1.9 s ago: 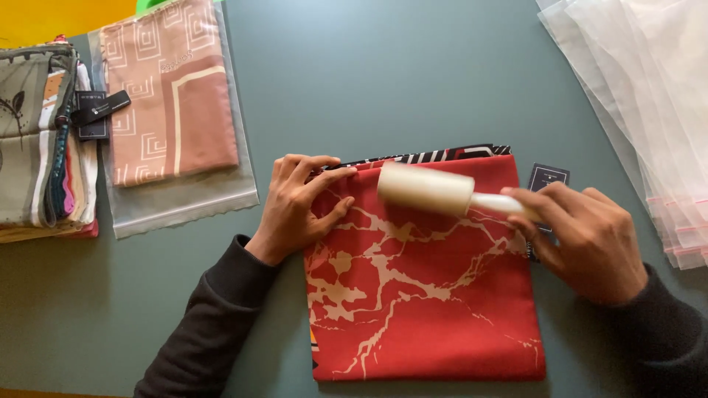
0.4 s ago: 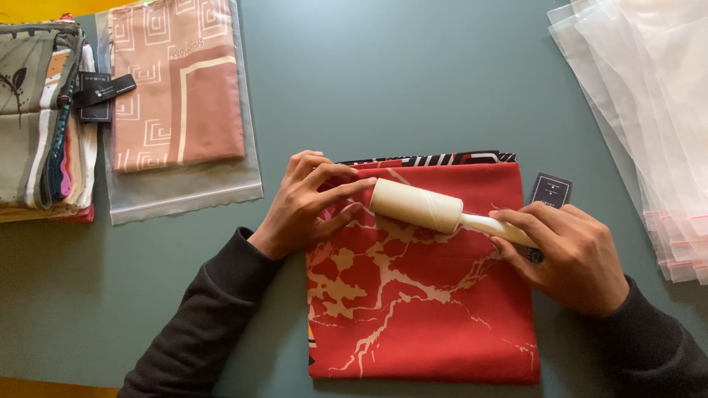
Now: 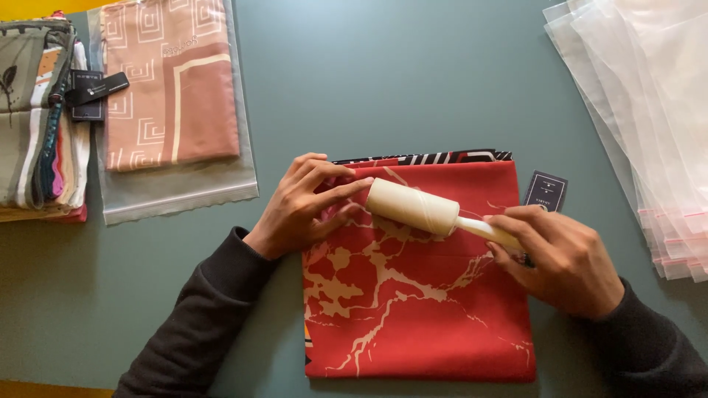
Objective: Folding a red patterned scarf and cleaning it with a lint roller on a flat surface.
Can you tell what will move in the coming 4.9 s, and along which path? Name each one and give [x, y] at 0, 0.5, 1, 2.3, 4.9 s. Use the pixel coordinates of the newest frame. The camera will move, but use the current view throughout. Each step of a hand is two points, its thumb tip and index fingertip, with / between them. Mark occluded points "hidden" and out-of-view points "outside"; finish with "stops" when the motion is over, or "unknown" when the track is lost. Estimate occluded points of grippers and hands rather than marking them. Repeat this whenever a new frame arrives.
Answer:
white lint roller: [427, 211] [404, 259] [368, 312] [479, 326] [689, 59]
left hand: [360, 203]/[367, 180] [354, 192]/[365, 188] [352, 191]/[365, 188] [352, 190]/[365, 188] [345, 185]/[340, 159]
right hand: [493, 242]/[492, 221] [470, 285]/[457, 272] [440, 333]/[428, 320] [510, 258]/[565, 269] unknown

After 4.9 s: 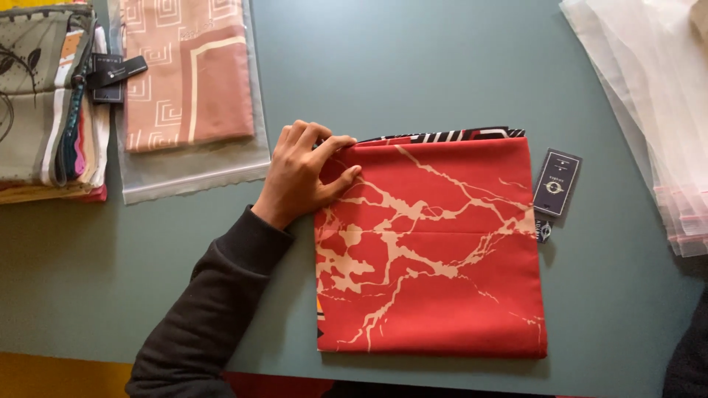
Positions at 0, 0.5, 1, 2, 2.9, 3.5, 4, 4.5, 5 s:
red patterned scarf: [428, 245] [428, 245] [429, 246] [427, 242] [428, 243] [429, 246] [433, 258] [433, 267] [437, 267]
left hand: [357, 167]/[352, 141] [359, 163]/[347, 136] [357, 166]/[351, 157] [327, 168]/[319, 159] [339, 186]/[344, 174] [342, 192]/[342, 168] [337, 190]/[338, 178] [334, 183]/[333, 181] [338, 187]/[337, 161]

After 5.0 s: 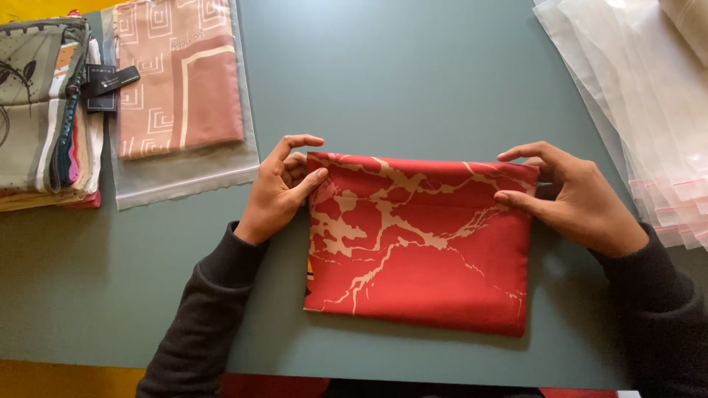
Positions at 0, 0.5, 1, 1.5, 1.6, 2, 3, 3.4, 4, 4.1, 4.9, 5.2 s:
red patterned scarf: [418, 242] [419, 237] [415, 236] [418, 226] [420, 209] [438, 192] [457, 176] stops
white lint roller: [688, 27] [688, 27] [688, 27] [688, 27] [688, 27] [688, 27] hidden hidden hidden [572, 78] [495, 84] [499, 83]
left hand: [324, 171]/[322, 147] [326, 161]/[309, 135] [373, 217]/[371, 155] [371, 213]/[362, 151] [368, 207]/[354, 147] [337, 194]/[346, 162] [380, 229]/[389, 197] [378, 235]/[387, 195] [365, 216]/[374, 195] [366, 216]/[373, 197] [378, 178]/[362, 153] [436, 96]/[403, 99]
right hand: [500, 200]/[500, 162] [498, 180]/[528, 123] [430, 250]/[445, 157] [432, 249]/[442, 196] [435, 241]/[443, 183] [437, 234]/[439, 173] [554, 120]/[580, 82] unknown

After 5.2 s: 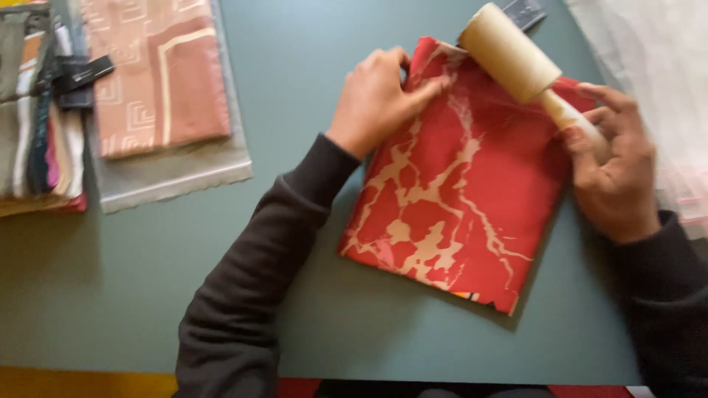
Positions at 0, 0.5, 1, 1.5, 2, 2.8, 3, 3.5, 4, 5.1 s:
white lint roller: [522, 66] [521, 68] [525, 68] [548, 61] [515, 80] [424, 231] [422, 289] [493, 136] [487, 137] [406, 261]
left hand: [445, 83]/[405, 85] [450, 50]/[453, 45] [453, 45]/[458, 38] [463, 51]/[481, 14] [429, 62]/[450, 50] [441, 48]/[452, 48] [442, 50]/[454, 50] [434, 33]/[479, 20] [446, 45]/[471, 42] [448, 52]/[447, 53]
right hand: [571, 126]/[583, 89] [572, 129]/[585, 92] [575, 130]/[585, 94] [590, 128]/[604, 90] [576, 160]/[564, 119] [478, 265]/[460, 248] [470, 302]/[460, 280] [537, 183]/[538, 166] [550, 218]/[536, 159] [477, 265]/[440, 256]

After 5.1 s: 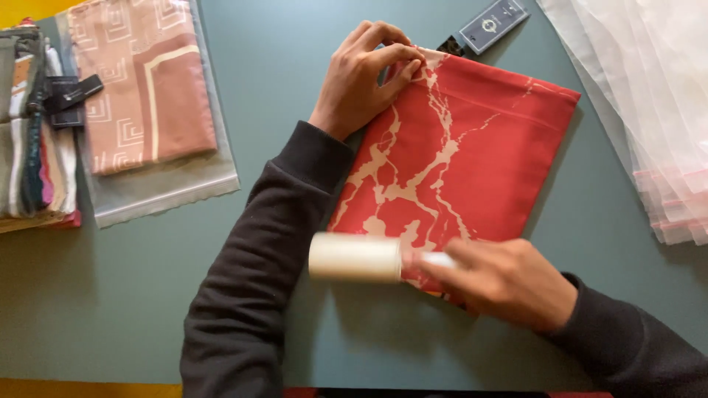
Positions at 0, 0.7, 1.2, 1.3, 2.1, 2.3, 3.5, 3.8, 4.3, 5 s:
red patterned scarf: [448, 179] [448, 179] [445, 191] [443, 198] stops
white lint roller: [371, 259] [388, 213] [389, 237] [387, 277] [383, 285] [387, 245] [386, 275] [375, 255] [371, 311] [367, 323]
left hand: [417, 60]/[416, 61] [416, 59]/[416, 58] [417, 52]/[390, 69] stops
right hand: [454, 263]/[418, 255] [456, 237]/[427, 226] [454, 257]/[435, 233] [449, 276]/[435, 253] [445, 278]/[443, 260] [449, 261]/[447, 238] [449, 276]/[444, 257] [438, 272]/[431, 250] [427, 305]/[424, 282] [420, 310]/[420, 288]

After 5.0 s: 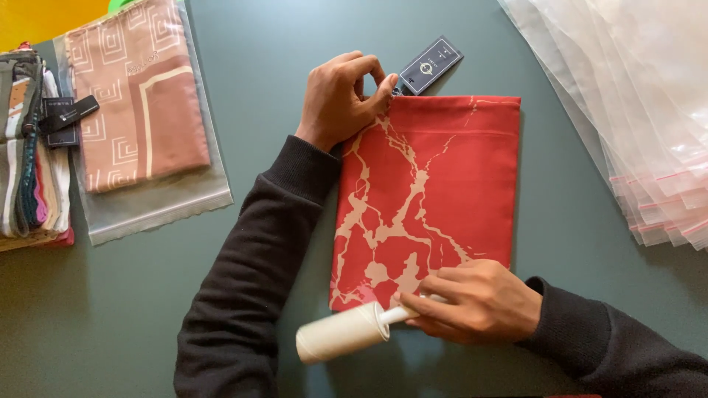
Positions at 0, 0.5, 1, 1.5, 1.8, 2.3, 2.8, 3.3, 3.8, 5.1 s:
white lint roller: [357, 328] [353, 297] [357, 276] [358, 284] [365, 260] [375, 294] [370, 257] [370, 253] [371, 243] [371, 271]
right hand: [408, 314]/[407, 293] [412, 301]/[410, 279] [413, 287]/[413, 267] [423, 286]/[417, 266] [424, 273]/[425, 253] [430, 283]/[428, 265] [429, 267]/[428, 247] [431, 264]/[427, 245] [434, 258]/[424, 240] [425, 276]/[425, 261]

